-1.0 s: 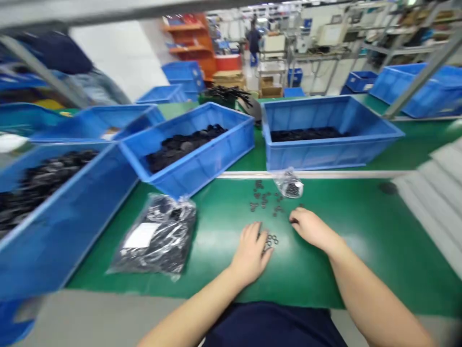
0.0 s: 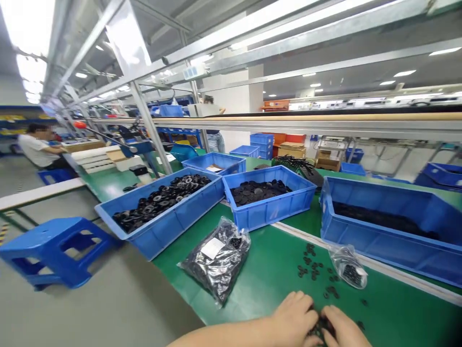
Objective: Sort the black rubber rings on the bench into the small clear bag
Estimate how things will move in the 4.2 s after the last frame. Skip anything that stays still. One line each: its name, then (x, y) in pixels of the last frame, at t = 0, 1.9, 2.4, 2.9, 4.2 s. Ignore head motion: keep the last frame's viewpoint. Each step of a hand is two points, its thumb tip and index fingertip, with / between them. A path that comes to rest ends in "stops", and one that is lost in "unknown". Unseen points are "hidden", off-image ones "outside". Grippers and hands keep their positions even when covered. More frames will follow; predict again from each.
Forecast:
bunch of black rubber rings: (321, 328) hidden hidden (305, 318) (305, 318)
left hand: outside/(310, 319) (297, 289)/(293, 283) unknown

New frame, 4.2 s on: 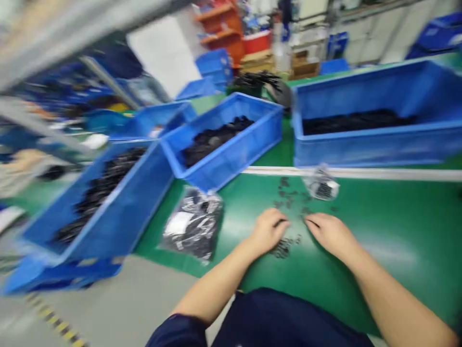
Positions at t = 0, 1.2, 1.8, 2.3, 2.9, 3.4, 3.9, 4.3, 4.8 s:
left hand: (292, 226)/(291, 226) (295, 218)/(298, 214) (303, 216)/(304, 214) (288, 220)/(286, 215) (294, 220)/(297, 218) (324, 188)/(324, 189) (311, 192)/(310, 194) (292, 219)/(292, 220) (295, 222)/(296, 223)
right hand: (309, 222)/(304, 223) (324, 227)/(333, 212) (338, 224)/(337, 222) (345, 233)/(338, 234) (341, 229)/(334, 230) (337, 222)/(331, 222) (334, 221)/(329, 223) (318, 220)/(315, 222) (316, 221)/(316, 227)

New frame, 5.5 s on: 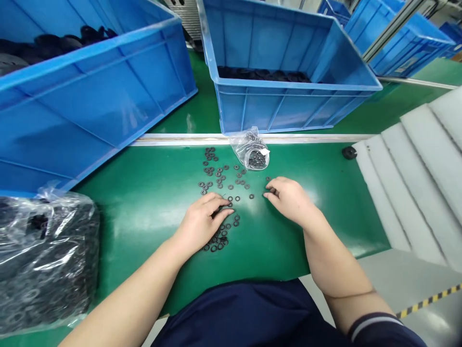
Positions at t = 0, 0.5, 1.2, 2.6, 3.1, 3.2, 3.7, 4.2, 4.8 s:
left hand: (231, 206)/(231, 203) (230, 200)/(223, 201) (226, 198)/(224, 201) (239, 222)/(239, 216) (232, 210)/(232, 211) (228, 207)/(228, 209) (226, 208)/(227, 201) (229, 211)/(231, 200) (232, 210)/(229, 206)
right hand: (267, 191)/(266, 191) (244, 192)/(243, 192) (234, 203)/(236, 202) (260, 169)/(254, 168) (262, 168)/(255, 166) (263, 167)/(256, 164) (244, 198)/(237, 199) (238, 204)/(233, 204) (245, 204)/(243, 204)

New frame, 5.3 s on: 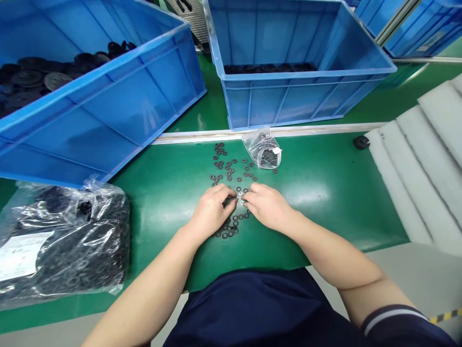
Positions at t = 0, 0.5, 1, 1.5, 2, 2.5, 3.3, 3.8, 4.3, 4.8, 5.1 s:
left hand: (236, 199)/(237, 198) (237, 192)/(236, 191) (240, 189)/(243, 189) (241, 191)/(241, 194) (254, 210)/(248, 183) (231, 191)/(221, 181) (235, 208)/(230, 204) (231, 216)/(229, 219) (229, 197)/(229, 199) (229, 194)/(227, 196) (229, 193)/(227, 196)
right hand: (247, 202)/(246, 203) (253, 207)/(252, 209) (252, 214)/(252, 217) (258, 199)/(257, 201) (258, 193)/(257, 195) (261, 201)/(259, 203) (255, 217)/(254, 216) (253, 218)/(253, 218) (249, 217)/(250, 218) (243, 216)/(245, 215) (245, 216)/(246, 216)

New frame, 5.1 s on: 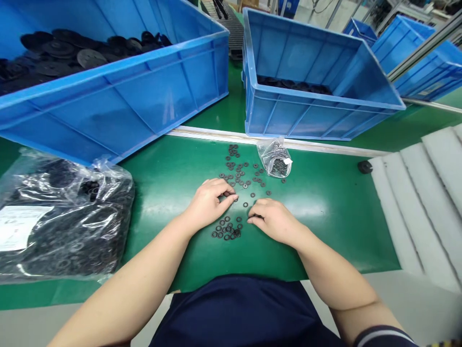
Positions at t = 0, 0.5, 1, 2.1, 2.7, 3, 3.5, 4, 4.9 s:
small clear plastic bag: (276, 159) (276, 159) (276, 159) (281, 156) (285, 152) (284, 152) (281, 157) stops
left hand: (238, 196)/(235, 198) (238, 195)/(235, 198) (240, 200)/(236, 197) (278, 170)/(276, 172) (284, 164)/(285, 162) (281, 165)/(282, 164) (258, 173)/(256, 174) (240, 202)/(241, 202) (246, 200)/(247, 203)
right hand: (249, 220)/(250, 221) (248, 216)/(253, 217) (258, 215)/(263, 214) (281, 173)/(280, 164) (285, 171)/(283, 168) (284, 173)/(284, 170) (285, 173)/(282, 169) (267, 203)/(263, 198) (250, 207)/(248, 206)

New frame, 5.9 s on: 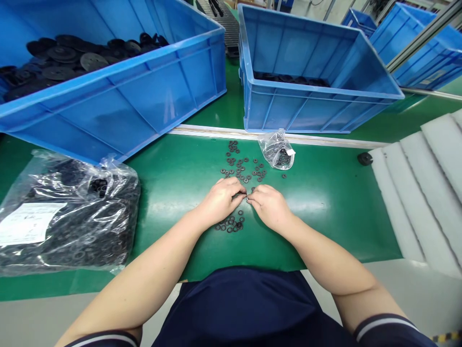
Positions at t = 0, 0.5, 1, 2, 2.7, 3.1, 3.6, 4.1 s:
left hand: (244, 195)/(245, 195) (244, 195)/(246, 196) (241, 194)/(244, 196) (236, 192)/(239, 192) (238, 194)/(238, 192) (243, 197)/(238, 193) (243, 195)/(236, 191) (257, 199)/(245, 157)
right hand: (249, 201)/(247, 202) (246, 201)/(247, 202) (245, 200)/(245, 199) (245, 203)/(240, 196) (245, 200)/(240, 196) (255, 194)/(251, 192) (280, 179)/(280, 177) (281, 177)/(277, 170)

